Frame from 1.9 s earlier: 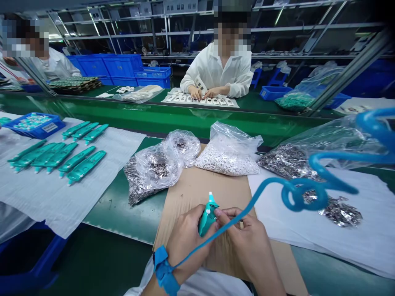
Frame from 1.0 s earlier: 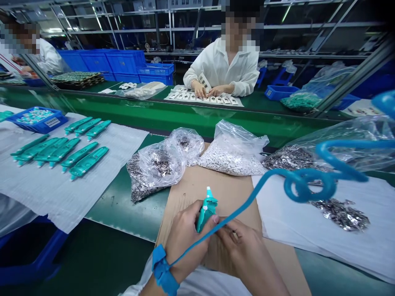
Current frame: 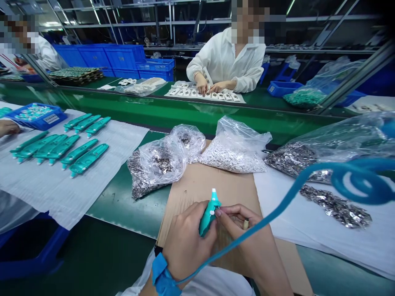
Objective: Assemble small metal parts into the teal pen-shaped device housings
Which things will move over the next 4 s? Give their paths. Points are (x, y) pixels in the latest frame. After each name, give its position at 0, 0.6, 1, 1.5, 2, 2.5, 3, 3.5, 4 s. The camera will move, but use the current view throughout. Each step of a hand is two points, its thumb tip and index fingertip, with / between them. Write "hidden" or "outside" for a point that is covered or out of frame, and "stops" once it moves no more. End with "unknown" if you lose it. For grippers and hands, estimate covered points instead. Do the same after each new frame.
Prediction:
teal pen-shaped housing: (210, 213) (214, 214) (210, 213) (213, 217) (212, 214) (213, 216) (213, 216) (206, 235) (211, 215)
thin wooden stick: (245, 226) (241, 235) (237, 235) (241, 240) (234, 252) (233, 257) hidden hidden hidden
left hand: (214, 218)/(220, 211) (215, 217)/(220, 218) (215, 216)/(220, 217) (216, 222)/(222, 223) (220, 216)/(220, 211) (223, 217)/(225, 205) (223, 219)/(224, 210) (221, 217)/(220, 202) (221, 218)/(223, 208)
right hand: (216, 209)/(218, 214) (218, 206)/(220, 218) (215, 207)/(218, 214) (222, 210)/(221, 220) (225, 212)/(215, 211) (223, 213)/(214, 219) (222, 211)/(214, 215) (225, 216)/(217, 219) (221, 214)/(223, 224)

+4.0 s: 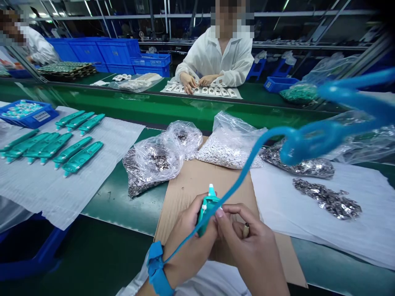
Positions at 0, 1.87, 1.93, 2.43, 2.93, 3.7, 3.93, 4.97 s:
teal pen-shaped housing: (207, 211) (191, 215) (191, 215) (192, 219) (193, 211) (196, 207) (198, 205) (201, 208)
left hand: (218, 214)/(219, 204) (194, 203)/(192, 183) (194, 204)/(191, 182) (196, 206)/(191, 182) (198, 209)/(183, 178) (184, 211)/(197, 199) (189, 205)/(197, 200) (197, 211)/(198, 207)

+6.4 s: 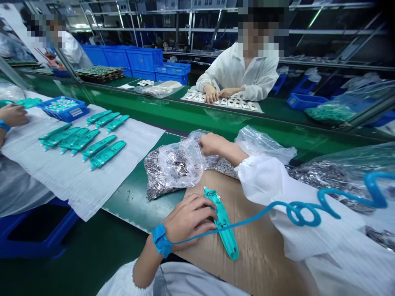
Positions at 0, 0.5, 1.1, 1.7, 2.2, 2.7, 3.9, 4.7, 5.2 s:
left hand: (220, 227)/(218, 219) (218, 226)/(219, 220) (219, 228)/(219, 219) (220, 226)/(218, 221) (220, 227)/(219, 222) (220, 227)/(220, 221) (214, 219)/(220, 215) stops
right hand: (201, 151)/(203, 150) (203, 145)/(200, 147) (230, 174)/(229, 176) (231, 224)/(218, 228) (242, 224)/(229, 230) (252, 225)/(238, 222) (361, 240)/(361, 242) (358, 241)/(353, 239) (358, 242)/(352, 238)

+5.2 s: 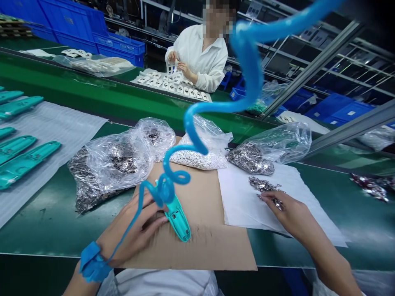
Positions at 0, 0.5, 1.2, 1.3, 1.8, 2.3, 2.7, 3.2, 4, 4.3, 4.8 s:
small metal contact plate: hidden (260, 202) (257, 202) (258, 201) hidden hidden hidden (183, 242) hidden hidden hidden
left hand: (163, 215)/(171, 213) (162, 215)/(171, 213) (162, 216)/(169, 214) (162, 216)/(170, 214) (164, 218)/(171, 216) (167, 221)/(170, 215) (167, 223)/(170, 216) (166, 222)/(170, 217) (167, 222)/(171, 215) (167, 223)/(172, 216) (167, 226)/(172, 216)
right hand: (265, 199)/(263, 196) (264, 206)/(259, 202) (260, 203)/(258, 204) (260, 203)/(259, 204) (208, 237)/(206, 241) (195, 240)/(187, 242) (190, 242)/(189, 247) (189, 245)/(184, 244) (182, 178)/(179, 184) (174, 186)/(176, 194) (177, 194)/(185, 200)

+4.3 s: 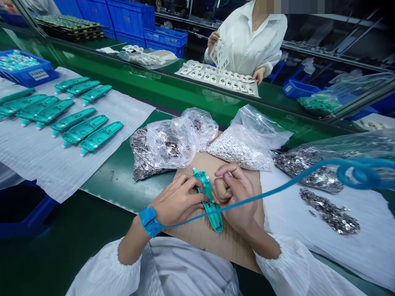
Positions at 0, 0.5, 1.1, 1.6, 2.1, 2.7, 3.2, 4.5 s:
thin wooden stick: hidden hidden hidden hidden (257, 234) (246, 234) hidden hidden
left hand: (205, 206)/(208, 202) (204, 209)/(208, 202) (206, 208)/(206, 204) (206, 209)/(203, 203) (218, 238)/(210, 205) (221, 239)/(215, 206) (220, 238)/(214, 208) (218, 237)/(210, 203)
right hand: (224, 173)/(225, 181) (226, 181)/(232, 189) (222, 181)/(226, 190) (211, 186)/(218, 198) (275, 206)/(262, 212) (258, 213)/(253, 209) (240, 213)/(245, 226) unknown

